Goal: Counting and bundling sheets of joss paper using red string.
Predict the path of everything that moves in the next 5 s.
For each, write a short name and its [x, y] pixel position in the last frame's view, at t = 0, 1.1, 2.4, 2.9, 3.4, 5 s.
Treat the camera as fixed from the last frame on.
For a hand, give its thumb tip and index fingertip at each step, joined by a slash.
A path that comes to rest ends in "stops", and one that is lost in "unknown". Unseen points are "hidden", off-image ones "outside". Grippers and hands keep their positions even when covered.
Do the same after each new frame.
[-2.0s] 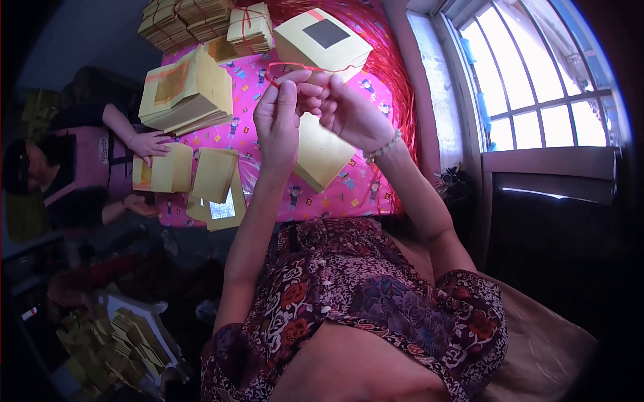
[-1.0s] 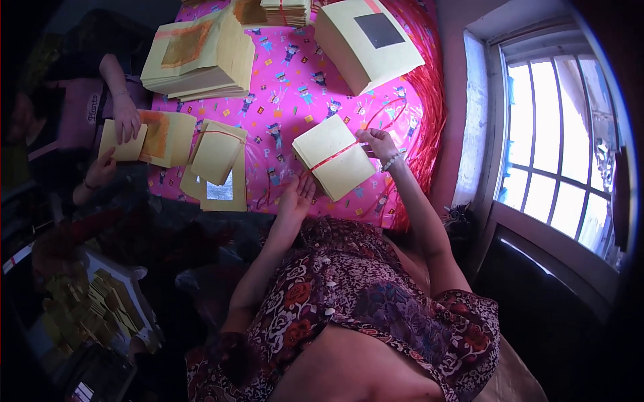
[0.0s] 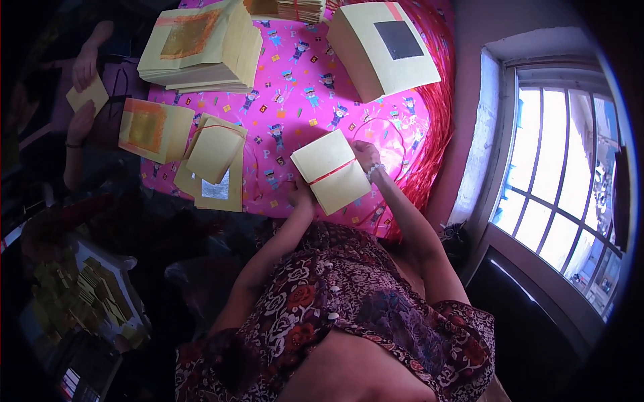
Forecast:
red string: [333, 171] [372, 115] [308, 170] [324, 172] [332, 172] [321, 181]
thick stack of folded yellow joss paper: [331, 172] [335, 152] [317, 182] [327, 188] stops
left hand: [297, 173]/[305, 181] [289, 134]/[301, 137] [329, 179]/[331, 166] [329, 171]/[330, 163] [327, 170]/[335, 166] [284, 143]/[288, 151]
right hand: [345, 146]/[346, 149] [357, 132]/[353, 134] [326, 192]/[326, 183] [343, 181]/[349, 172] [350, 172]/[350, 172] [355, 208]/[351, 212]

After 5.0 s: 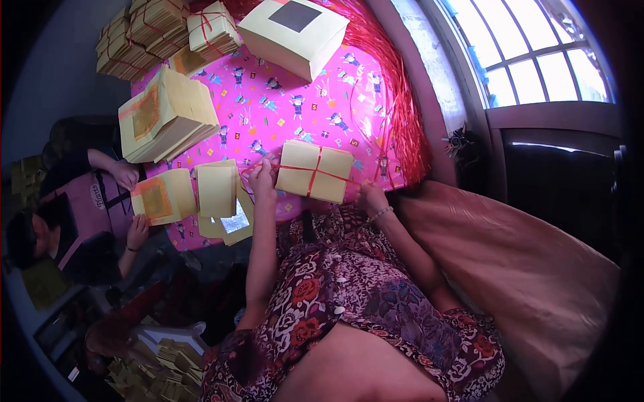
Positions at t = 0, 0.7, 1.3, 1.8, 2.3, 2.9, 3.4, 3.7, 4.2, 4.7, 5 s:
red string: [315, 172] [312, 175] [318, 131] [313, 136] [313, 151] [302, 136] [306, 141] [302, 139] [312, 140] [308, 149] [310, 142]
thick stack of folded yellow joss paper: [315, 172] [313, 173] [318, 140] [307, 143] stops
left hand: [265, 156]/[272, 161] [279, 149]/[283, 153] [263, 118]/[277, 113] [277, 135]/[286, 135] [296, 141]/[299, 143] [292, 137]/[299, 134] [288, 140]/[287, 134] [279, 143]/[279, 138] [276, 142]/[277, 138] [292, 131]/[291, 129] [299, 137]/[300, 136]
right hand: [362, 180]/[360, 186] [345, 168]/[346, 176] [363, 126]/[362, 129] [333, 144]/[336, 139] [284, 138]/[280, 134] [306, 151]/[316, 147] [300, 136]/[298, 132] [310, 135]/[314, 131] [326, 140]/[324, 136] [311, 142]/[307, 137] [305, 134]/[305, 128]

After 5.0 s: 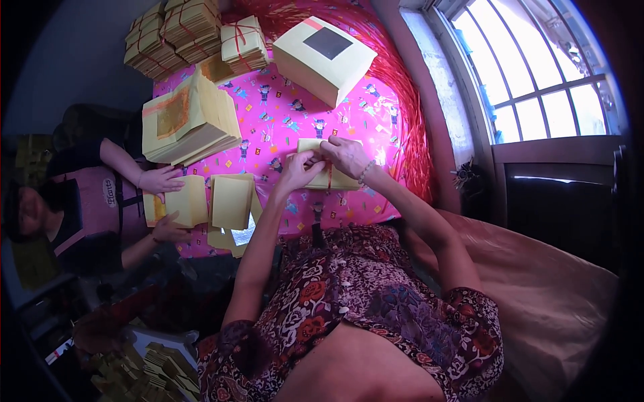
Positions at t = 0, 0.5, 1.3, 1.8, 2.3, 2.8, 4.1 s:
red string: [329, 166] [328, 164] [329, 168] [329, 171] [327, 163] [331, 164] [312, 162]
thick stack of folded yellow joss paper: [329, 166] [329, 166] [329, 166] [329, 166] [329, 166] [329, 166] [311, 160]
left hand: [319, 160]/[320, 159] [323, 166]/[322, 164] [314, 162]/[318, 160] [314, 162]/[318, 161] [312, 169]/[309, 167] [288, 155]/[285, 149] [290, 143]/[279, 136]
right hand: [325, 158]/[326, 152] [334, 168]/[337, 163] [325, 163]/[321, 158] [327, 163]/[326, 156] [334, 162]/[333, 152] [362, 147]/[366, 147] [336, 140]/[338, 129]

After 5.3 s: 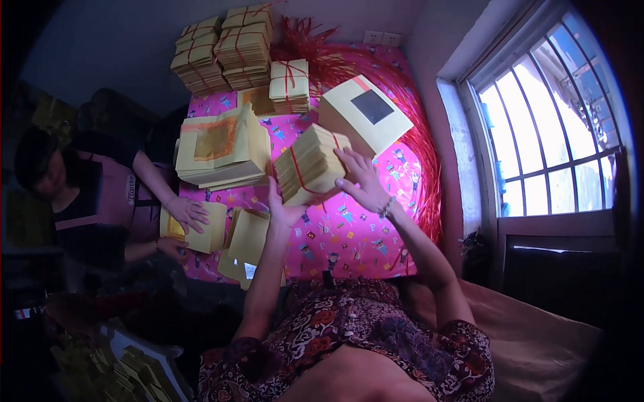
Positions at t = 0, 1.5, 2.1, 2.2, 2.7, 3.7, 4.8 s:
red string: [299, 171] [283, 61] stops
thick stack of folded yellow joss paper: [311, 165] [285, 71] stops
tall stack of silver-foil joss paper: [365, 115] [365, 115] [362, 121] [355, 122] [356, 123] [322, 217] [306, 220]
left hand: [271, 176]/[297, 166] [319, 213]/[319, 207] [319, 146]/[330, 153] [315, 143]/[330, 147] [322, 134]/[339, 136] [290, 219]/[305, 216] [259, 244]/[256, 252]
right hand: [338, 182]/[341, 151] [376, 152]/[376, 144] [404, 135]/[392, 140] [400, 133]/[386, 139] [392, 144]/[383, 148] [354, 217]/[344, 222] [354, 224]/[346, 228]

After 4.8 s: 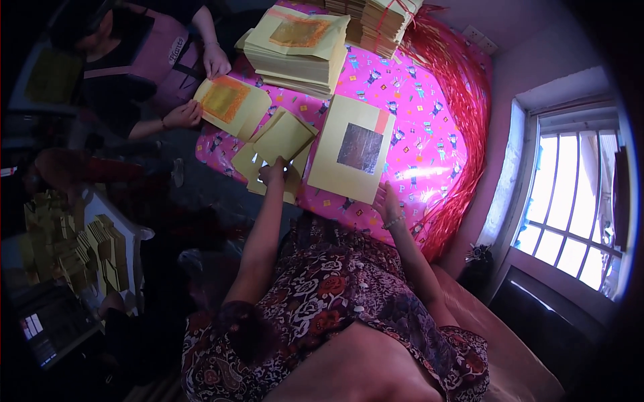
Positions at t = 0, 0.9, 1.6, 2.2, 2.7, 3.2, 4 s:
thin stack of folded yellow joss paper: [284, 140] [306, 94] [415, 177] stops
thin sheaf of silver-foil joss paper: [260, 169] [260, 169] [260, 169] [283, 162] [279, 156] [264, 156] [282, 172]
left hand: [281, 158]/[274, 165] [296, 120]/[285, 108] [312, 141]/[307, 128] [268, 183]/[263, 187] [257, 169]/[251, 167] [250, 188]/[246, 184] [273, 184]/[262, 185]
right hand: [388, 182]/[376, 183] [413, 144]/[413, 134] [427, 186]/[433, 185] [431, 182]/[442, 177] [419, 166]/[426, 156] [356, 146]/[356, 127] [299, 145]/[307, 132]

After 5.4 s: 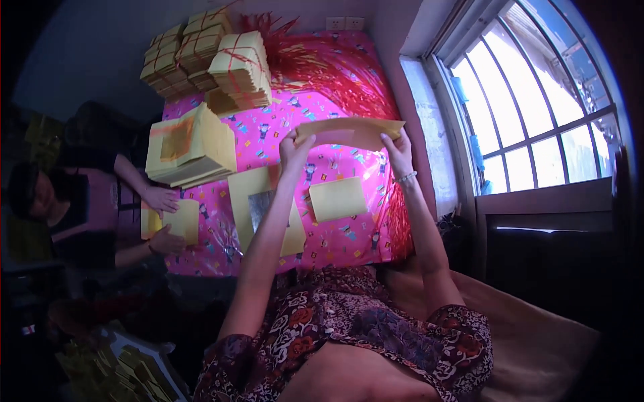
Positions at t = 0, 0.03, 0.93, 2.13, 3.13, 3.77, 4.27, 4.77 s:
thin sheaf of silver-foil joss paper: [349, 132] [348, 132] [343, 158] [358, 169] [325, 170] [318, 172] stops
left hand: [313, 137]/[309, 131] [313, 139]/[309, 133] [311, 164]/[307, 156] [321, 157]/[301, 133] [334, 193]/[329, 188] [325, 194]/[325, 193] stops
right hand: [382, 134]/[384, 124] [380, 137]/[383, 127] [369, 163]/[369, 154] [384, 150]/[375, 139] [331, 214]/[346, 176] [326, 220]/[342, 179] stops

